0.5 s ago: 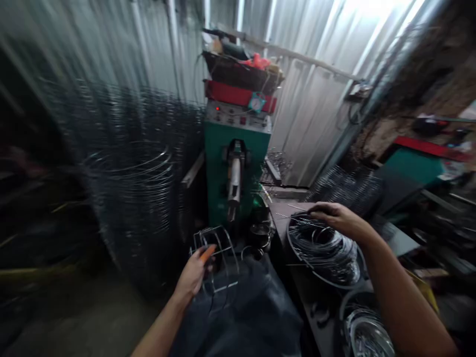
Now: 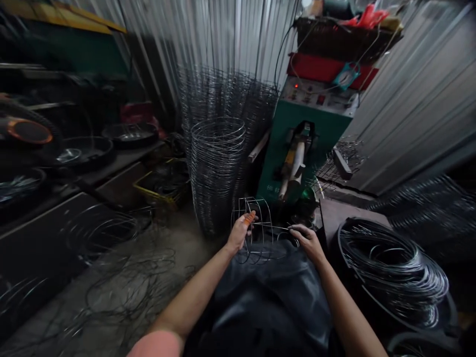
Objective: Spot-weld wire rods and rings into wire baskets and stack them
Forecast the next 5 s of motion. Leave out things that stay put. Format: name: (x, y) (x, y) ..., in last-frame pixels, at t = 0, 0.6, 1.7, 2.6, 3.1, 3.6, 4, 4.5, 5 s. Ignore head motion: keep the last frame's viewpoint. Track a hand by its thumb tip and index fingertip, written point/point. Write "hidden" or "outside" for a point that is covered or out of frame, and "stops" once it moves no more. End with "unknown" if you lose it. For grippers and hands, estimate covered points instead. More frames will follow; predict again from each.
wire basket frame: (252, 230) (254, 233) (267, 216) (271, 214) (270, 214) (270, 214) (270, 215) (270, 209) (272, 209)
bent wire piece: (281, 232) (275, 244) (284, 218) (287, 214) (287, 213) (289, 213) (300, 215) (293, 210) (294, 209)
left hand: (253, 213)/(256, 217) (261, 229)/(257, 238) (271, 206)/(266, 207) (275, 203)/(268, 205) (275, 202)/(269, 204) (276, 202)/(269, 204) (277, 200)/(271, 203) stops
right hand: (291, 230)/(288, 229) (284, 242)/(280, 241) (292, 208)/(290, 208) (292, 205)/(290, 205) (293, 205)/(290, 205) (294, 204)/(292, 205) (286, 211)/(282, 210) (299, 211)/(297, 211) (299, 209)/(297, 209)

